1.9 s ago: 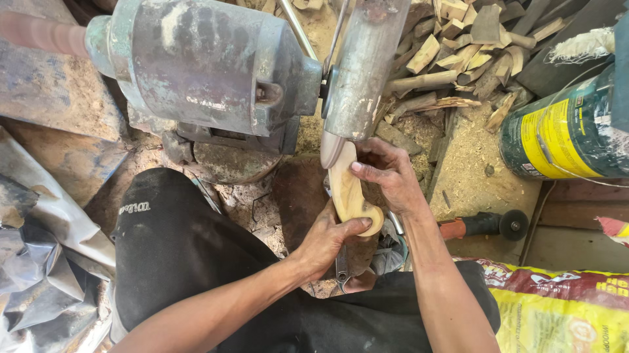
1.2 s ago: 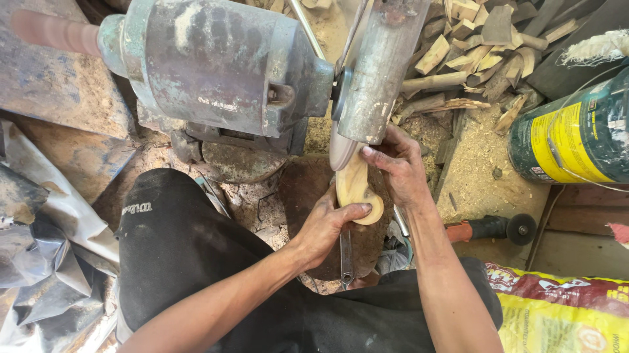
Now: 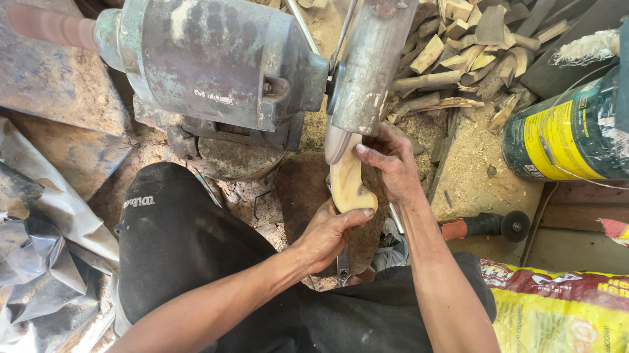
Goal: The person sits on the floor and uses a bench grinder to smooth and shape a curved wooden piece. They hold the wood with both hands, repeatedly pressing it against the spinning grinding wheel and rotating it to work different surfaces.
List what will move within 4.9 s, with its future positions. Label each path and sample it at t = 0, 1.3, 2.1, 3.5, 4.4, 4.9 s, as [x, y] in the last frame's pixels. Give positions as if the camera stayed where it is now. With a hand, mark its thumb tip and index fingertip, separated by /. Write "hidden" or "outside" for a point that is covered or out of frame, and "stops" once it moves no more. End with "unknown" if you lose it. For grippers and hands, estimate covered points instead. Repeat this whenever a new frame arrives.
curved wooden piece: [347, 176] [347, 174] [355, 176] [372, 149] [349, 175] [349, 174]
left hand: [368, 213]/[368, 192] [366, 203]/[364, 186] [370, 219]/[358, 193] [365, 191]/[346, 170] [352, 213]/[342, 185] [355, 201]/[349, 174]
right hand: [357, 150]/[357, 133] [359, 143]/[358, 126] [369, 162]/[375, 128] [395, 133]/[395, 112] [359, 160]/[364, 120] [362, 140]/[358, 125]

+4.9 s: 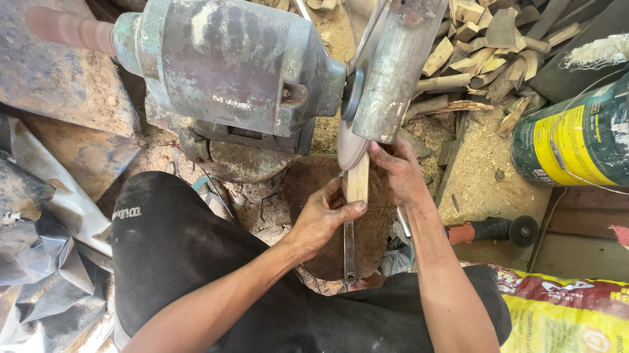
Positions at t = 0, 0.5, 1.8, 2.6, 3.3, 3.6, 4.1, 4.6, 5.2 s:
curved wooden piece: [358, 178] [377, 183] [365, 173] [361, 177] [355, 181] [351, 184] [368, 175] [362, 173] [355, 178]
left hand: [364, 207]/[357, 178] [368, 232]/[355, 190] [341, 175]/[353, 172] [338, 179]/[349, 175] [331, 190]/[343, 188] [329, 196]/[341, 194] [347, 194]/[347, 178] [340, 173]/[352, 168] [335, 181]/[347, 176]
right hand: [372, 145]/[367, 129] [399, 168]/[401, 133] [386, 141]/[385, 121] [382, 144]/[378, 129] [371, 158]/[376, 123] [365, 165]/[376, 128] [388, 166]/[395, 126] [382, 145]/[383, 123] [373, 157]/[374, 130]

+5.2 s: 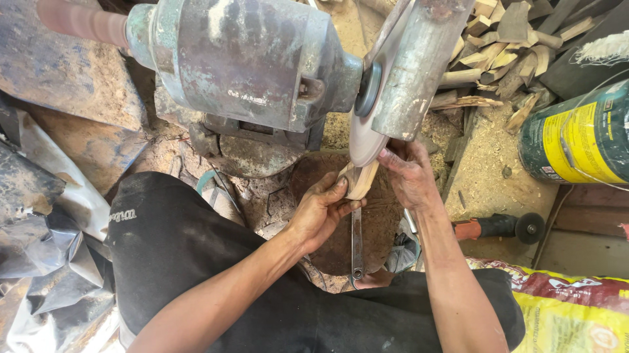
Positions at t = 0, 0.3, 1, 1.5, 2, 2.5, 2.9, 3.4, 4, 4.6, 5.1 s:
left hand: [342, 179]/[354, 174] [338, 186]/[350, 179] [355, 181]/[347, 166] [356, 174]/[359, 164] [350, 172]/[357, 166] [346, 177]/[356, 173] [342, 184]/[351, 181] [342, 203]/[338, 189] [358, 176]/[364, 169] [355, 173]/[361, 167] [349, 175]/[355, 169]
right hand: [381, 155]/[383, 128] [375, 162]/[378, 130] [395, 158]/[407, 117] [392, 147]/[394, 117] [387, 149]/[389, 125] [382, 156]/[383, 125] [375, 166]/[382, 126] [376, 185]/[387, 138] [397, 150]/[406, 113] [393, 143]/[393, 122] [387, 149]/[388, 125]

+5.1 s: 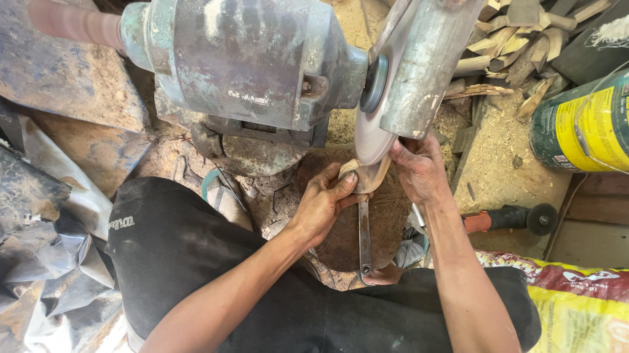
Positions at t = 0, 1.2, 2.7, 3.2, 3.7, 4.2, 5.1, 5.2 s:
curved wooden piece: [372, 173] [372, 174] [362, 167] [362, 169] [359, 170] [355, 172] [367, 160] [367, 160]
left hand: [354, 173]/[360, 167] [358, 219]/[340, 182] [361, 178]/[355, 168] [358, 179]/[350, 166] [353, 183]/[354, 177] [346, 191]/[348, 183] [363, 184]/[346, 165] [362, 178]/[354, 165]
right hand: [393, 145]/[394, 120] [380, 183]/[396, 142] [385, 146]/[389, 115] [381, 147]/[385, 119] [377, 154]/[374, 132] [368, 161]/[370, 133] [383, 153]/[386, 119] [385, 150]/[389, 112]

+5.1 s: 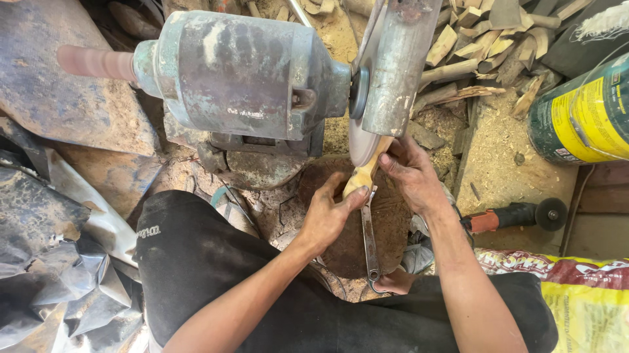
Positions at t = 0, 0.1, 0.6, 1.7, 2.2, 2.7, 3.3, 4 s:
left hand: [365, 189]/[349, 173] [364, 184]/[356, 173] [359, 176]/[352, 164] [348, 193]/[348, 183] [367, 194]/[355, 172] [360, 179]/[357, 163] [358, 179]/[350, 165] [353, 183]/[348, 172]
right hand: [381, 159]/[383, 126] [383, 156]/[385, 120] [380, 150]/[382, 117] [368, 166]/[369, 134] [386, 168]/[390, 136] [384, 156]/[384, 126] [382, 156]/[384, 124] [374, 165]/[378, 130]

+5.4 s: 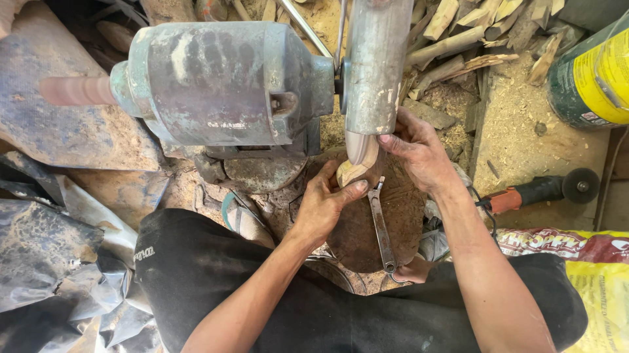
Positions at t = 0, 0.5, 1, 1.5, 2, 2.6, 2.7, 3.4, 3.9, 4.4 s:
curved wooden piece: [364, 162] [361, 164] [362, 166] [358, 170] [357, 173] [377, 203] [383, 211] [362, 173] [352, 169] [348, 172]
left hand: [364, 185]/[352, 157] [364, 184]/[353, 160] [362, 186]/[353, 160] [356, 189]/[350, 164] [352, 193]/[348, 170] [346, 231]/[346, 194] [352, 230]/[359, 192] [345, 196]/[339, 178] [335, 184]/[323, 167] [327, 184]/[321, 171]
right hand: [381, 139]/[376, 109] [381, 138]/[375, 110] [380, 142]/[376, 109] [374, 145]/[374, 112] [371, 152]/[372, 118] [423, 168]/[367, 186] [388, 192]/[357, 191] [384, 164]/[388, 135] [375, 161]/[375, 132] [371, 165]/[373, 135]

